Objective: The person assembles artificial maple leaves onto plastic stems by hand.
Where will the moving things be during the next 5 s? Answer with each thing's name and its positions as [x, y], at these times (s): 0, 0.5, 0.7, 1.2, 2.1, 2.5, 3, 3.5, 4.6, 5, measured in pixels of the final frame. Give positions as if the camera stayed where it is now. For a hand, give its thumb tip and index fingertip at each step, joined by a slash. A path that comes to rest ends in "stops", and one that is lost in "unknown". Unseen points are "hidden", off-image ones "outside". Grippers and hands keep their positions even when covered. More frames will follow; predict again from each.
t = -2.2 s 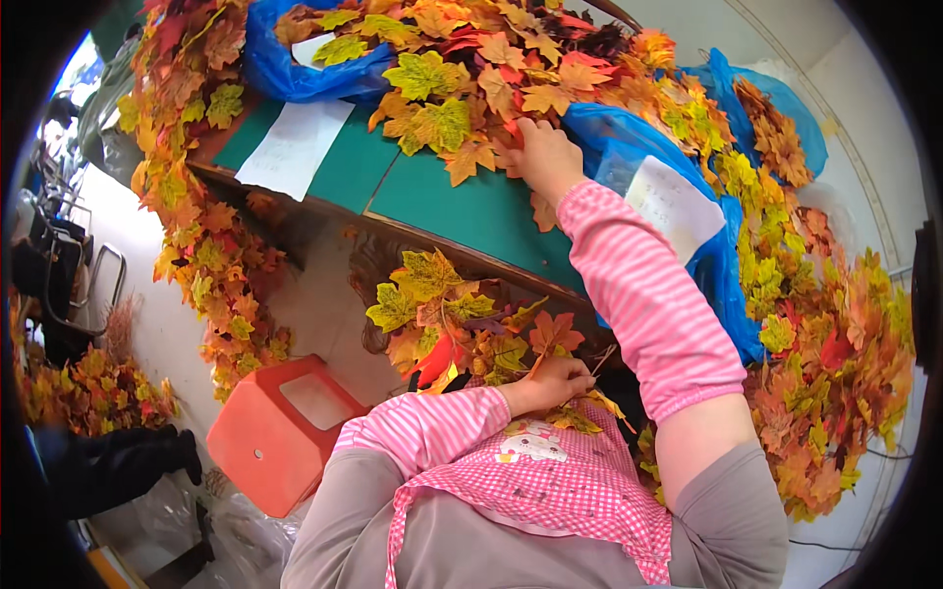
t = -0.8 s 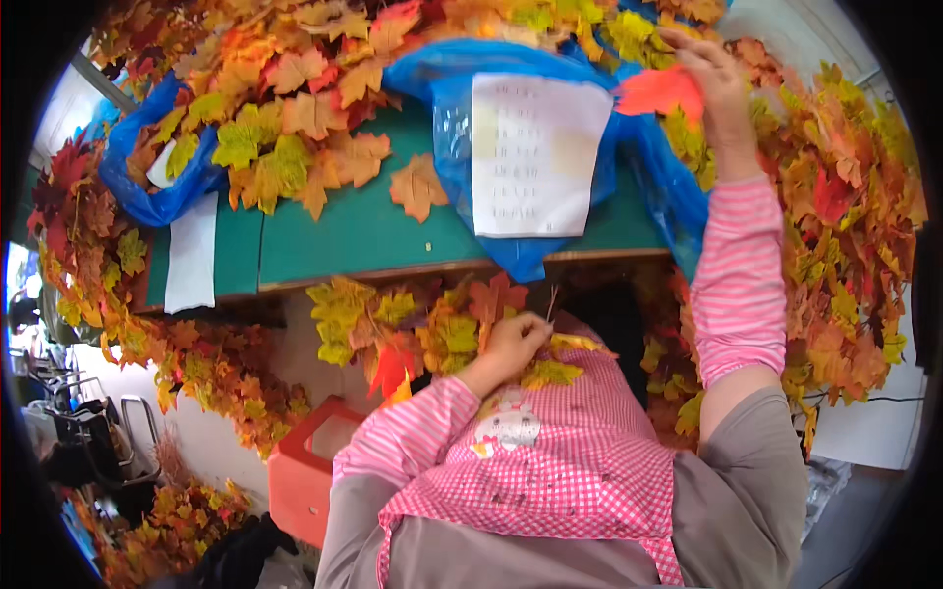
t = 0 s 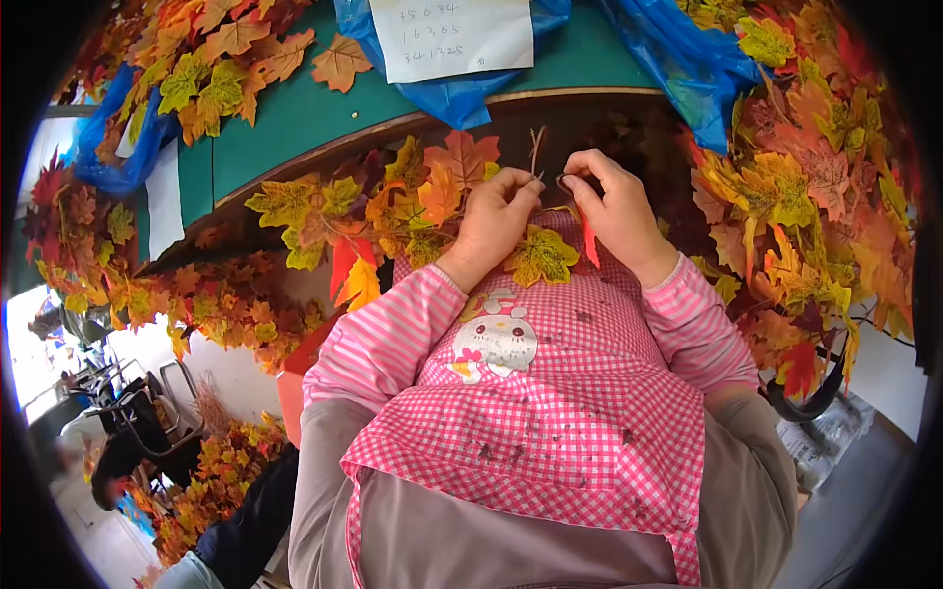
plastic branch with autumn leaves: [405, 214] [403, 217] [400, 220] [402, 221] [395, 221] [388, 230] [390, 217] [392, 219] [378, 225] [381, 232]
red maple leaf: [589, 239] [576, 265] [570, 265] [577, 240] [573, 249] [572, 253] [575, 227] [577, 238] [576, 242] [568, 259]
yellow-green leaf sprig: hidden hidden hidden hidden hidden hidden hidden hidden [590, 132] [592, 165]
left hand: [538, 187]/[538, 190] [538, 190]/[545, 197] [536, 194]/[539, 201] [536, 196]/[538, 197] [531, 207]/[529, 203] [531, 192]/[529, 185] [527, 166]/[531, 167] [541, 182]/[543, 175] [547, 184]/[543, 158] [554, 203]/[554, 159]
right hand: [569, 181]/[574, 170] [554, 212]/[557, 190] [550, 216]/[550, 193] [571, 186]/[565, 176] [553, 199]/[548, 192] [546, 203]/[544, 193] [561, 170]/[565, 155] [574, 167]/[576, 155] [622, 126]/[618, 126] [592, 175]/[596, 173]

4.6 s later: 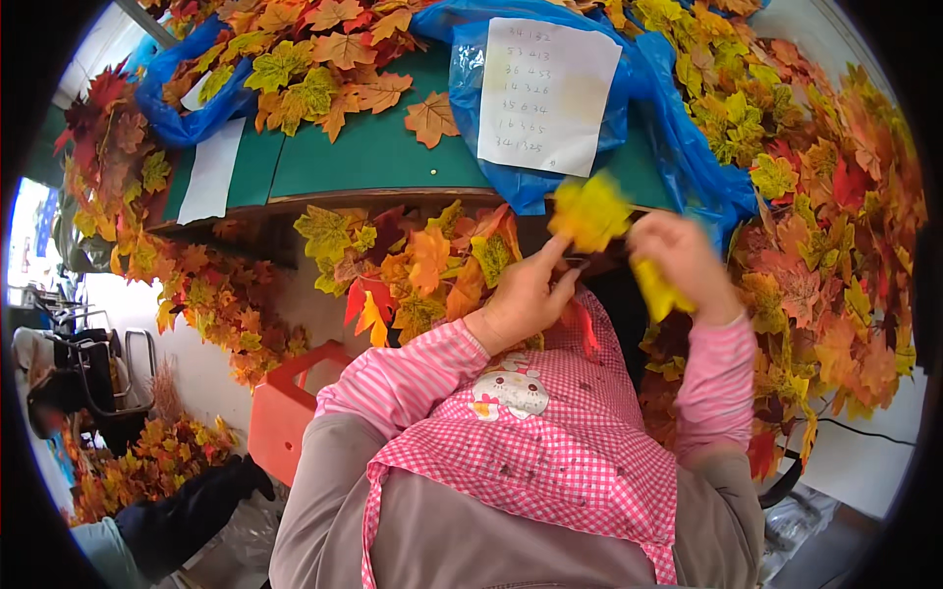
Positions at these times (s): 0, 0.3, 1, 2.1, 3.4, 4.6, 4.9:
red maple leaf: [586, 327] [576, 340] [575, 334] [573, 346] [549, 351] hidden hidden
yellow-green leaf sprig: [619, 239] [614, 265] [643, 278] hidden [577, 333] [551, 341] [536, 338]
left hand: [573, 274]/[574, 252] [575, 292]/[583, 255] [564, 285]/[560, 263] [560, 286]/[560, 282] [559, 286]/[564, 272] [565, 294]/[564, 287] [532, 299]/[530, 300]
right hand: [645, 238]/[641, 238] [612, 274]/[615, 273] [639, 243]/[638, 236] [584, 283]/[578, 276] [600, 271]/[590, 259] [584, 286]/[578, 268] [575, 271]/[576, 259]

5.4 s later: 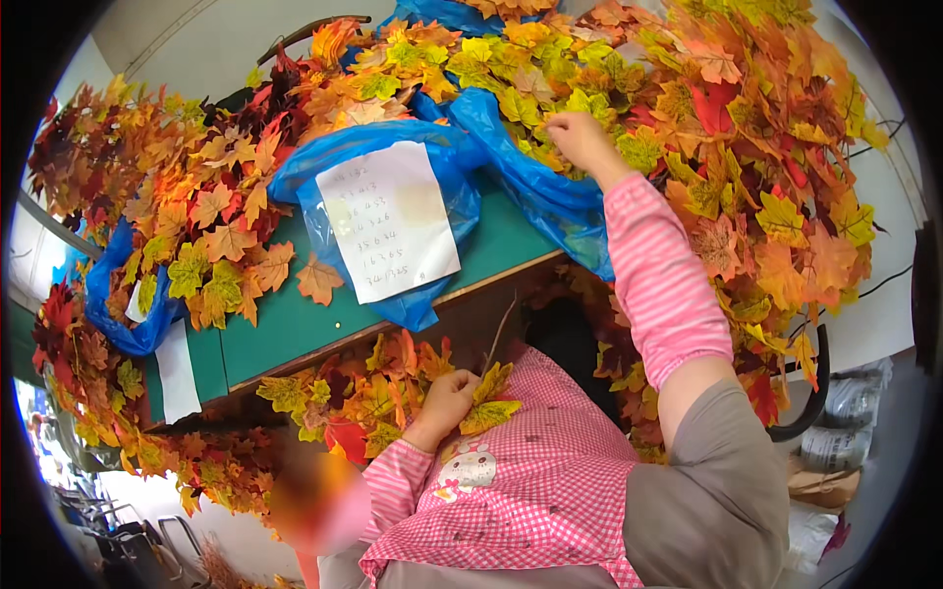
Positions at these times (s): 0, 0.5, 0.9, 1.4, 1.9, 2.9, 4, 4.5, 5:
yellow-green leaf sprig: [489, 405] [489, 403] [495, 404] [499, 411] [500, 413] [501, 420] [479, 435] hidden hidden
tan maple leaf sprig: hidden [530, 44] [562, 56] [566, 71] [518, 372] [505, 381] [501, 385] [498, 392] [497, 398]
left hand: [476, 381]/[481, 385] [476, 384]/[481, 386] [486, 384]/[487, 384] [489, 390]/[489, 389] [485, 380]/[483, 377] [479, 375]/[477, 369] [468, 385]/[469, 374] [484, 363]/[484, 357] [481, 374]/[481, 370]
right hand: [549, 125]/[547, 126] [538, 65]/[539, 70] [575, 53]/[585, 56] [582, 48]/[584, 53] [505, 352]/[499, 345] [497, 360]/[491, 354] [494, 357]/[491, 350] [496, 360]/[492, 353] [567, 199]/[563, 187]

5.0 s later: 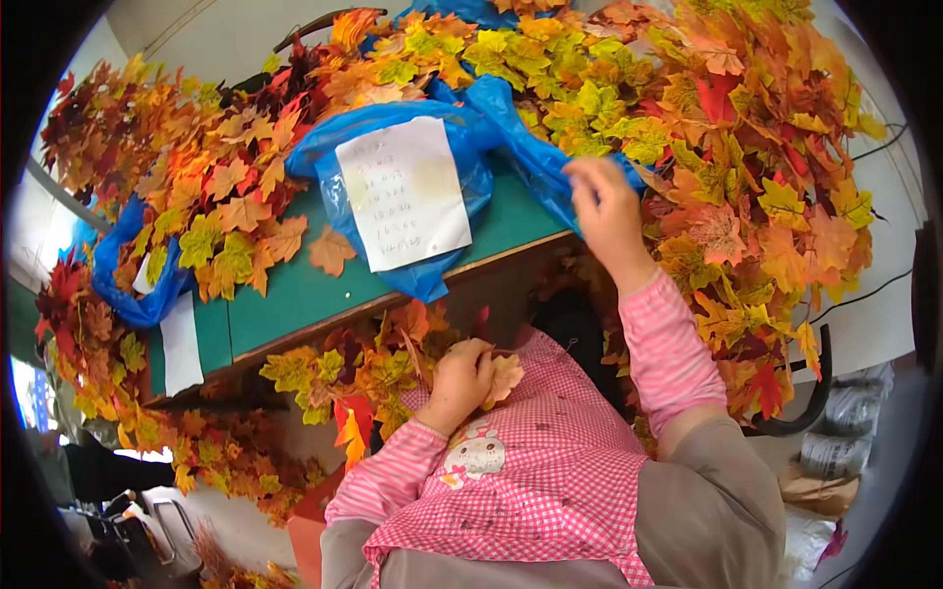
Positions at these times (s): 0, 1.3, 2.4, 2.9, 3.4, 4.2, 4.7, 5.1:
tan maple leaf sprig: [502, 377] [496, 368] [495, 367] [495, 369] [504, 369] [498, 363] stops
handful of yellow-green leaves: [586, 118] [593, 78] [568, 42] hidden hidden hidden hidden hidden
orange-pink maple leaf sprig: hidden hidden [584, 146] [586, 120] [591, 128] [464, 349] [528, 341] [525, 354]
right hand: [576, 178]/[572, 167] [584, 73]/[584, 62] [580, 103]/[583, 103] [568, 99]/[567, 106] [609, 93]/[596, 93] [490, 371]/[489, 366] [509, 314]/[506, 312] [505, 325]/[498, 324]

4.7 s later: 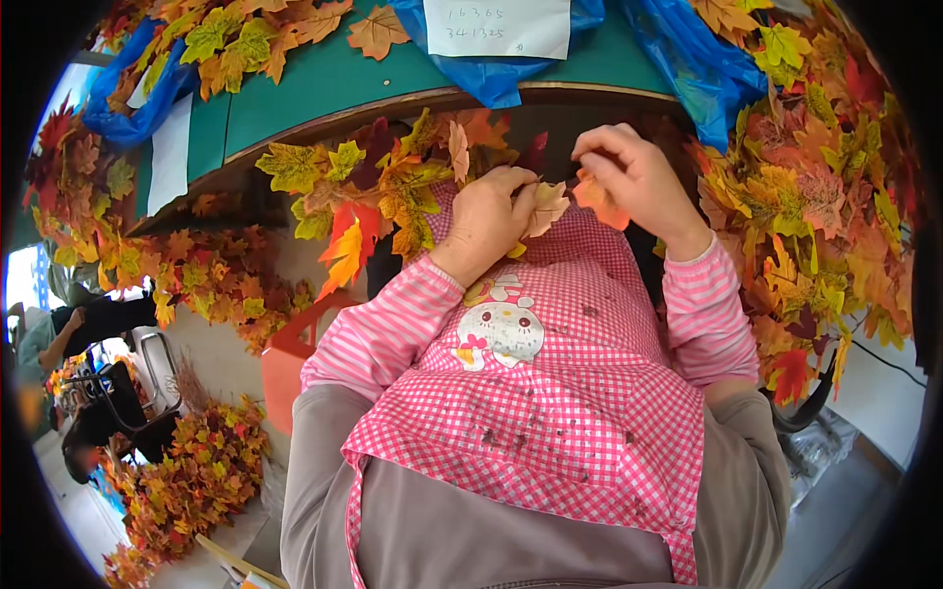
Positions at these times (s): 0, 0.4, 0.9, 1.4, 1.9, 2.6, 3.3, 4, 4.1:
orange-pink maple leaf sprig: [601, 199] [586, 214] [588, 217] [584, 184] [578, 148] [584, 156] [523, 132] [540, 184] [542, 186]
left hand: [534, 187]/[532, 181] [539, 190]/[540, 181] [541, 192]/[541, 185] [536, 198]/[536, 193] [537, 184]/[537, 184] [529, 166]/[536, 156] [563, 193]/[569, 181] [559, 208]/[558, 200] [559, 211]/[558, 203]
right hand: [586, 160]/[583, 157] [572, 172]/[564, 168] [573, 174]/[567, 170] [553, 197]/[550, 185] [600, 134]/[606, 120] [611, 168]/[602, 170] [587, 176]/[574, 182] [719, 9]/[716, 15] outside

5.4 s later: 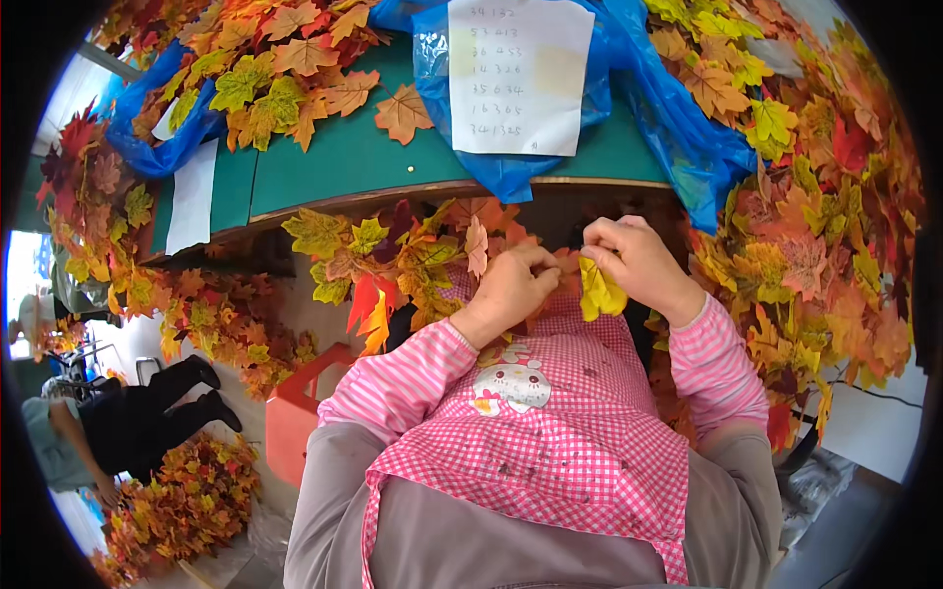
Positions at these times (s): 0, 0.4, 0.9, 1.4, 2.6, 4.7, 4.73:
orange-pink maple leaf sprig: [548, 265] [545, 235] [543, 237] [541, 237] [533, 233] [539, 256] [539, 256]
yellow-green leaf sprig: [598, 289] [592, 282] [589, 281] [585, 282] [582, 282] [574, 310] [575, 311]
right hand: [589, 252]/[594, 246] [586, 245]/[579, 238] [582, 240]/[575, 237] [578, 246]/[573, 239] [575, 247]/[571, 240] [566, 273]/[563, 262] [566, 274]/[563, 263]

